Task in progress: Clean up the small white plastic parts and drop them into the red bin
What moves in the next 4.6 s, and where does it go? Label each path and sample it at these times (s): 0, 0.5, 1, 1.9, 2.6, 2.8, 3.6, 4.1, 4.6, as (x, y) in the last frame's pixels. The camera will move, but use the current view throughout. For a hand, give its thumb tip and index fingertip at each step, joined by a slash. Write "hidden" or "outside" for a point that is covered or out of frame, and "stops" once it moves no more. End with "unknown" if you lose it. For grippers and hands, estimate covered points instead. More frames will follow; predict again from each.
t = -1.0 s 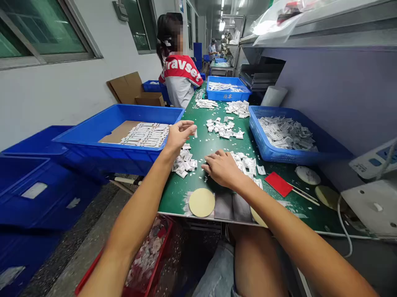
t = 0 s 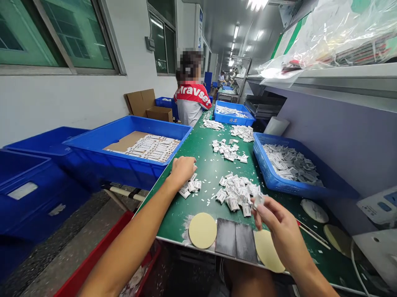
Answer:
small white plastic part: hidden hidden hidden (207, 209) (201, 241) (208, 245) (204, 219) (212, 213) (211, 217)
small white plastic part: (259, 200) (294, 258) (280, 243) (272, 243) (270, 256) (270, 250) (264, 238) (266, 229) (267, 236)
left hand: (195, 168)/(196, 164) (198, 159)/(197, 160) (192, 156)/(188, 156) (201, 217)/(211, 206) (200, 231)/(201, 235) (205, 247)/(204, 250) (201, 223)/(200, 223) (207, 227)/(205, 225) (207, 228)/(203, 226)
right hand: (258, 206)/(251, 202) (293, 258)/(275, 247) (286, 253)/(277, 246) (281, 257)/(275, 252) (277, 257)/(270, 250) (277, 258)/(272, 256) (274, 246)/(269, 241) (279, 252)/(274, 251) (280, 250)/(276, 253)

